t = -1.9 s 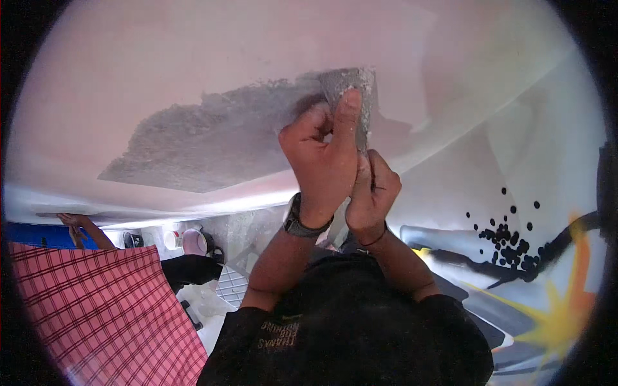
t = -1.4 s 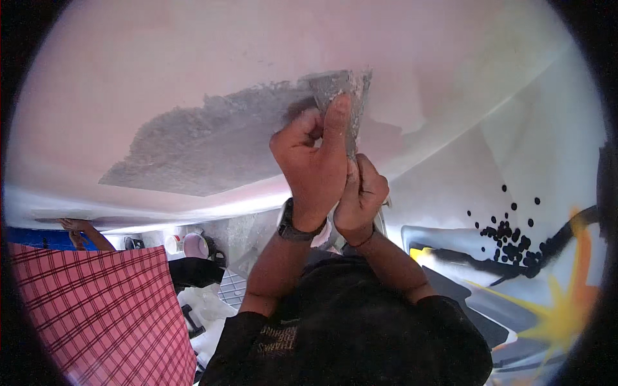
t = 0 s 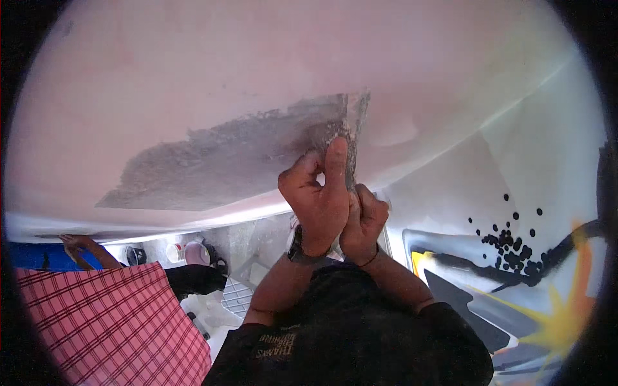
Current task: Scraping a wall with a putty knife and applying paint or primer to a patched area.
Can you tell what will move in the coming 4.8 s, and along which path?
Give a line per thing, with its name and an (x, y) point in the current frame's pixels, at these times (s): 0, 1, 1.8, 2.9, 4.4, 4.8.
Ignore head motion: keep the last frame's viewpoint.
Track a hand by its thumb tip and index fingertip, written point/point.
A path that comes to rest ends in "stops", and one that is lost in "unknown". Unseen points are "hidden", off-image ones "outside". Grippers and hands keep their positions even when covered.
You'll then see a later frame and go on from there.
metal putty knife: (349, 167) (349, 161) (336, 145) (311, 143) (308, 163) (324, 164)
left hand: (340, 138)/(338, 168) (342, 133)/(338, 167) (321, 120)/(319, 160) (294, 115)/(296, 151) (292, 140)/(295, 166) (309, 142)/(311, 168)
right hand: (348, 191)/(347, 198) (351, 185)/(348, 191) (337, 180)/(332, 191) (316, 176)/(318, 190) (306, 186)/(311, 189) (320, 188)/(324, 194)

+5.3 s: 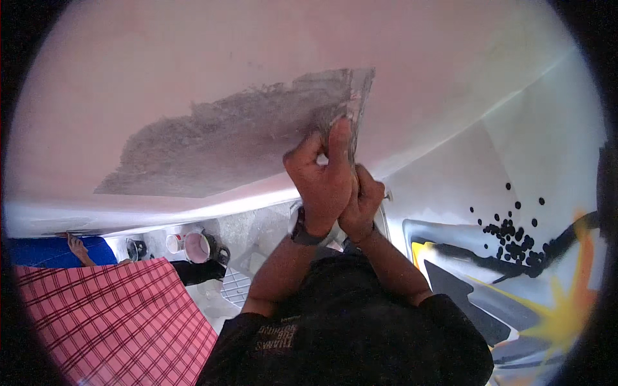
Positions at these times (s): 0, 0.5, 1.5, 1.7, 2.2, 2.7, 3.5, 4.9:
metal putty knife: (351, 151) (337, 140) (351, 161) (347, 162) (338, 159) (333, 154) (323, 152) (338, 179)
left hand: (343, 125)/(340, 155) (326, 112)/(324, 145) (346, 145)/(345, 160) (341, 146)/(339, 165) (329, 143)/(329, 158) (322, 136)/(321, 159) (311, 130)/(312, 155) (332, 161)/(333, 166)
right hand: (345, 172)/(348, 183) (334, 166)/(335, 175) (344, 184)/(345, 189) (341, 185)/(345, 192) (330, 184)/(334, 188) (325, 181)/(330, 187) (318, 176)/(322, 184) (336, 193)/(338, 194)

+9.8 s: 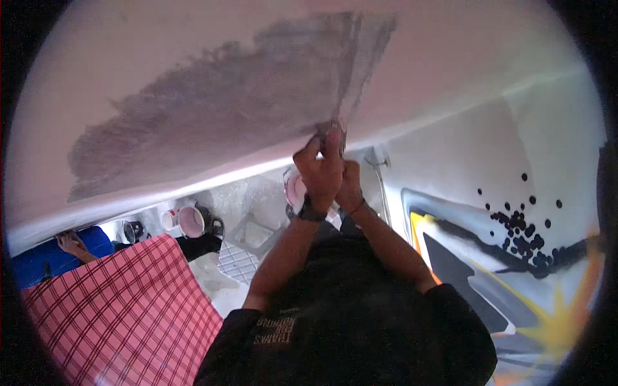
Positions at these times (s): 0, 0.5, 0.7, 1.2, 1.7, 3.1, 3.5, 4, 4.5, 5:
metal putty knife: (342, 151) (336, 150) (335, 149) (338, 145) (346, 148) (353, 142) (345, 144) (346, 142) (345, 140) (357, 140)
left hand: (333, 137)/(335, 142) (328, 132)/(330, 139) (328, 132)/(330, 140) (330, 129)/(328, 140) (340, 129)/(342, 134) (345, 125)/(345, 134) (337, 124)/(337, 136) (336, 122)/(337, 132) (335, 121)/(334, 139) (347, 121)/(345, 143)

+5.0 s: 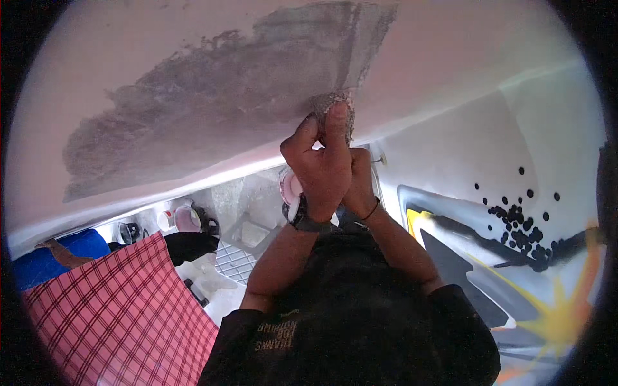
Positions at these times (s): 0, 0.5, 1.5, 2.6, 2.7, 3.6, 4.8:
metal putty knife: (348, 133) (355, 143) (359, 145) (329, 139) (326, 144) (337, 150) (330, 141)
left hand: (336, 114)/(335, 137) (349, 121)/(347, 140) (355, 118)/(352, 138) (317, 124)/(322, 133) (316, 124)/(319, 130) (329, 132)/(330, 137) (321, 120)/(323, 125)
right hand: (325, 163)/(332, 172) (335, 168)/(338, 177) (336, 167)/(341, 175) (315, 163)/(322, 171) (312, 164)/(319, 172) (318, 171)/(324, 177) (309, 166)/(313, 171)

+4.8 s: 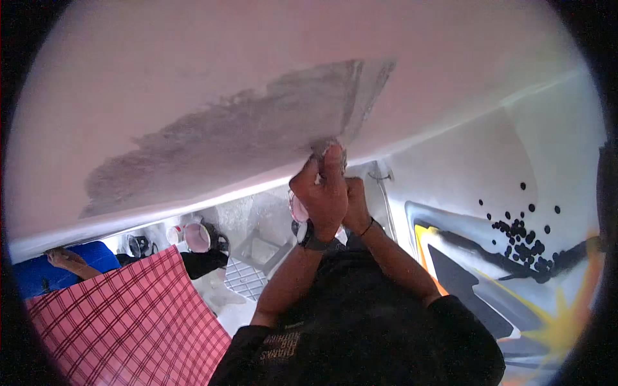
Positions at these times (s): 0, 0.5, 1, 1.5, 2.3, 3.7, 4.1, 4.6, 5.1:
metal putty knife: (343, 167) (350, 163) (351, 159) (347, 166) (330, 187) (398, 208) (381, 216) (357, 225) (332, 234)
left hand: (335, 149)/(336, 153) (341, 148)/(343, 156) (343, 148)/(343, 151) (338, 149)/(340, 157) (319, 170)/(327, 185) (363, 214)/(365, 209) (290, 246)/(291, 248) (307, 214)/(327, 212) (334, 228)/(333, 222)
right hand: (323, 190)/(325, 194) (331, 184)/(334, 187) (332, 187)/(337, 192) (327, 178)/(333, 184) (328, 205)/(332, 211) (388, 230)/(389, 230) (375, 337)/(378, 338) (362, 234)/(356, 238) (340, 248)/(335, 250)

